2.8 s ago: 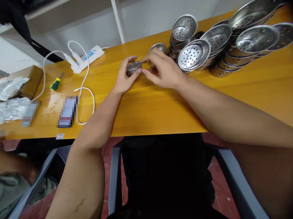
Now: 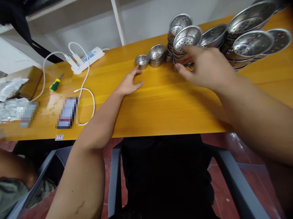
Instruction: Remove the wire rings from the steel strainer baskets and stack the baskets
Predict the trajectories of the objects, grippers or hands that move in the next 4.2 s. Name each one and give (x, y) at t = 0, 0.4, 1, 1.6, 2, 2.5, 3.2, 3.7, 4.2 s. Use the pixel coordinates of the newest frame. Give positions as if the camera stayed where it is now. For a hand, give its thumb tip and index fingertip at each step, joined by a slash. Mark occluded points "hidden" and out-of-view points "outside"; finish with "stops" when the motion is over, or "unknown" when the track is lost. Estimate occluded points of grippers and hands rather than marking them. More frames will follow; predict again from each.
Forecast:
small perforated steel strainer basket: (142, 61) (142, 61) (142, 61) (142, 61) (137, 70) (145, 79) (145, 81) (130, 66) (109, 67)
perforated steel strainer basket: (188, 39) (185, 34) (182, 37) stops
thin wire ring: hidden hidden hidden hidden hidden hidden (147, 80) (161, 76) (160, 87)
left hand: (141, 85)/(142, 74) (142, 86)/(143, 76) (141, 86)/(143, 77) (145, 82)/(142, 64) (143, 77)/(134, 74) (146, 92)/(149, 65) (154, 93)/(149, 77) (137, 74)/(128, 63) (129, 82)/(124, 63)
right hand: (177, 67)/(176, 54) (176, 62)/(175, 48) (173, 67)/(169, 52) (156, 85)/(157, 84) (156, 84)/(157, 85) (149, 87)/(141, 86) (143, 90)/(152, 86) (153, 72)/(161, 77) (151, 78)/(155, 76)

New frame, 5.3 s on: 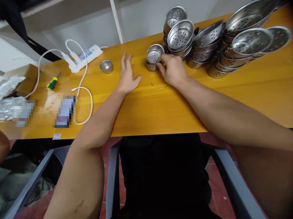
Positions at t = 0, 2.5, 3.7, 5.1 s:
small perforated steel strainer basket: (155, 54) hidden (106, 63) (106, 63)
small perforated steel strainer basket: (152, 66) (151, 64) (146, 76) (101, 58)
right hand: (152, 63)/(152, 66) (150, 76)/(147, 69) (145, 82)/(150, 83) (149, 87)/(152, 88)

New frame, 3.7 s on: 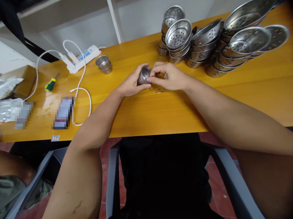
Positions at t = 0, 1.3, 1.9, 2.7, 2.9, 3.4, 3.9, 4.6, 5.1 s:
small perforated steel strainer basket: (145, 76) (99, 59) stops
perforated steel strainer basket: (179, 34) (179, 34) (178, 34) (145, 61) (143, 66) (145, 77) (143, 73) (143, 66) (92, 42)
perforated steel strainer basket: (179, 49) (179, 49) (160, 59) (137, 70) (136, 74) (137, 81) (134, 81) (137, 79) (91, 54)
thin wire ring: (146, 75) hidden (157, 97) (157, 97) (157, 97) (157, 97) (157, 97) hidden hidden
thin wire ring: hidden hidden hidden hidden hidden (149, 81) (151, 74) (155, 91) (155, 91)
left hand: (149, 88)/(149, 66) (112, 54)/(108, 63) (132, 59)/(128, 53) (148, 71)/(144, 54) (145, 68)/(144, 66) (145, 77)/(144, 77) (140, 71)/(144, 75) (141, 66)/(142, 66) (104, 51)/(90, 40)
right hand: (144, 82)/(149, 84) (148, 88)/(151, 88) (174, 57)/(169, 50) (140, 77)/(144, 77) (140, 85)/(143, 80) (146, 86)/(151, 84) (148, 68)/(153, 76) (147, 78)/(149, 64) (145, 79)/(149, 74)

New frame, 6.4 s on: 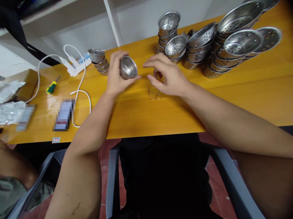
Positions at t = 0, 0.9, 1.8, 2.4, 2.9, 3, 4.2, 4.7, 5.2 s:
perforated steel strainer basket: (128, 68) (138, 87) (87, 42) (92, 48) (95, 49) stops
perforated steel strainer basket: (175, 47) (175, 47) (175, 47) (175, 47) (175, 47) (175, 47) (155, 56) (140, 75) (141, 78)
thin wire ring: hidden (143, 89) (155, 81) (154, 85) hidden hidden hidden hidden hidden
left hand: (143, 79)/(129, 56) (144, 101)/(142, 92) (100, 50)/(78, 41) (94, 59)/(86, 46) (119, 63)/(109, 53) (127, 66)/(116, 53) (146, 87)/(138, 65) (147, 91)/(141, 66) (145, 90)/(144, 69)
right hand: (143, 82)/(139, 71) (144, 98)/(147, 98) (149, 68)/(156, 80) (146, 75)/(154, 84) (147, 84)/(159, 86) (148, 84)/(157, 86) (149, 73)/(152, 71) (141, 89)/(137, 81) (139, 92)/(146, 85)

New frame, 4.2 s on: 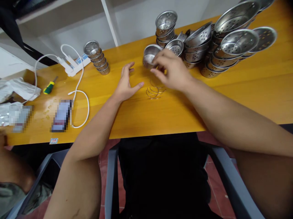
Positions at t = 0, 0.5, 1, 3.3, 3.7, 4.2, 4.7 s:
perforated steel strainer basket: (152, 56) (138, 75) (139, 77) (89, 42) stops
perforated steel strainer basket: (175, 47) (175, 47) (175, 47) (172, 47) (173, 50) (142, 64) (140, 76)
perforated steel strainer basket: (170, 62) (170, 62) (170, 62) hidden hidden (137, 75) (135, 83)
thin wire ring: hidden hidden (146, 82) (152, 91) (152, 91) hidden hidden
thin wire ring: hidden hidden hidden hidden hidden (140, 72) (144, 80)
left hand: (144, 86)/(136, 65) (145, 91)/(139, 66) (143, 90)/(142, 69) (97, 44)/(67, 33) (144, 78)/(135, 66) (146, 86)/(139, 63) (140, 80)/(143, 75)
right hand: (147, 72)/(150, 71) (139, 89)/(135, 81) (137, 92)/(144, 84) (154, 68)/(155, 61) (159, 57)/(165, 63) (136, 79)/(141, 77) (140, 92)/(145, 88)

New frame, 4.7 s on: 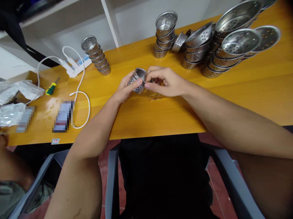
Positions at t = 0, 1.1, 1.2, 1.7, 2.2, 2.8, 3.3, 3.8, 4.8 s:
perforated steel strainer basket: (140, 77) (138, 72) (137, 71) (141, 74) (148, 70) (147, 69) (147, 69) (147, 71) (135, 75)
perforated steel strainer basket: (135, 84) (130, 81) (130, 81) (132, 80) (136, 76) (139, 87) (141, 86) (126, 68) (136, 83)
thin wire ring: (144, 81) (154, 80) (155, 87) hidden hidden hidden hidden hidden hidden
thin wire ring: hidden hidden hidden hidden hidden (144, 86) (151, 81) (156, 90) (156, 90)
left hand: (141, 81)/(143, 76) (137, 79)/(136, 71) (135, 76)/(134, 71) (142, 87)/(135, 70) (140, 90)/(135, 68) (138, 83)/(136, 90) (140, 90)/(141, 89) (131, 72)/(124, 65) (140, 83)/(132, 72)
right hand: (140, 93)/(146, 88) (143, 73)/(158, 80) (144, 81)/(156, 82) (141, 82)/(145, 82) (148, 74)/(146, 69) (141, 93)/(150, 90) (149, 63)/(156, 77) (147, 75)/(150, 72) (146, 73)/(146, 62)

